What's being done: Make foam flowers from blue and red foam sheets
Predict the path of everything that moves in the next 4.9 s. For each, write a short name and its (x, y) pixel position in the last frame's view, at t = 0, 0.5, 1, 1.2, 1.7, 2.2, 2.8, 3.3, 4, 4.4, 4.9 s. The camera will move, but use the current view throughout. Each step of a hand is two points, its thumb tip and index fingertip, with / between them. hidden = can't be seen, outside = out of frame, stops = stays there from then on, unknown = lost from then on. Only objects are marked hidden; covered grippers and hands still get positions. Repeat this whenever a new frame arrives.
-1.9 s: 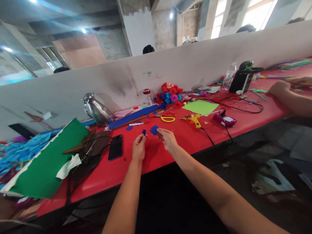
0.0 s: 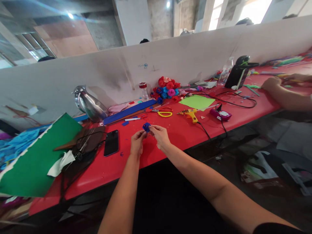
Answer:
right hand: (148, 126)/(149, 127) (148, 127)/(147, 127) (149, 127)/(148, 128) (149, 127)/(148, 129) (151, 126)/(150, 128) (150, 133)/(148, 131) (150, 133)/(149, 134) (153, 131)/(150, 131) (149, 132)/(148, 131) stops

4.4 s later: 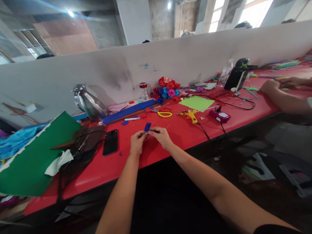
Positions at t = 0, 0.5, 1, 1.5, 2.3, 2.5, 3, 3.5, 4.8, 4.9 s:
right hand: (148, 132)/(147, 131) (148, 133)/(148, 131) (149, 132)/(149, 129) (147, 130)/(149, 128) (151, 129)/(151, 129) (151, 129)/(151, 129) (150, 129)/(150, 128) (151, 128)/(151, 129) stops

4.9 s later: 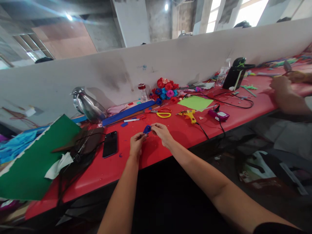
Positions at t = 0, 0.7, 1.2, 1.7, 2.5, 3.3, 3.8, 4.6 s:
right hand: (151, 128)/(150, 129) (151, 127)/(152, 130) (149, 125)/(150, 129) (148, 134)/(148, 132) (147, 133)/(147, 132) (147, 133)/(147, 132) (147, 134)/(148, 132) (189, 117)/(192, 113)

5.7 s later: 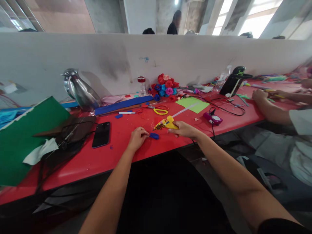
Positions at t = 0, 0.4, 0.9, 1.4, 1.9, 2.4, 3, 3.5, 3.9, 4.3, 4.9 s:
blue foam flower bud on a stem: (154, 136) (154, 135) (153, 136) (154, 136) (154, 136) (154, 136) (151, 131) (147, 125) (150, 126) stops
blue foam petal: (155, 136) (155, 136) (155, 136) (155, 136) (155, 136) (155, 136) (153, 131) (148, 124) (151, 125) stops
yellow hot glue gun: (167, 124) (165, 125) (163, 126) (165, 124) (164, 125) (164, 127) (172, 114) (176, 116) stops
left hand: (147, 136)/(150, 137) (147, 135)/(149, 136) (147, 135)/(149, 136) (147, 135)/(149, 136) (147, 135)/(149, 136) (147, 135)/(149, 136) (146, 133)/(147, 134) (142, 129)/(142, 129) (145, 131)/(146, 131) stops
right hand: (167, 132)/(170, 131) (163, 130)/(168, 133) (161, 131)/(168, 133) (161, 129)/(168, 131) (162, 132)/(168, 133) (161, 133)/(168, 133) (170, 118)/(174, 123) (149, 128)/(148, 127) stops

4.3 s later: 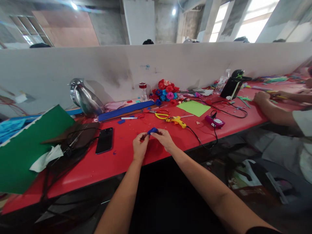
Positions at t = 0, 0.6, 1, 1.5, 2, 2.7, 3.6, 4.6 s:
blue foam petal: (153, 131) (153, 130) (148, 126) (148, 129) (147, 130) (147, 133) stops
right hand: (151, 134)/(150, 135) (151, 132)/(151, 133) (147, 135)/(146, 135) (148, 136)/(147, 139) (149, 138)/(147, 140) (149, 140)/(147, 142) (148, 140)/(148, 140) (150, 135)/(149, 136)

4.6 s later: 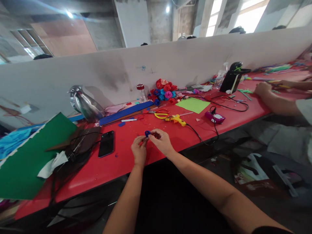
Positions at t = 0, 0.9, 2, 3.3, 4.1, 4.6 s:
blue foam flower bud on a stem: (147, 134) (148, 134) (146, 133) (149, 134) (152, 137) (154, 137)
blue foam petal: (147, 133) (148, 133) (146, 132) (149, 134) (153, 136) (154, 137)
left hand: (147, 138)/(148, 139) (149, 138)/(148, 138) (147, 137)/(147, 136) (150, 139)/(150, 137) (153, 140)/(153, 140) (154, 141)/(155, 141)

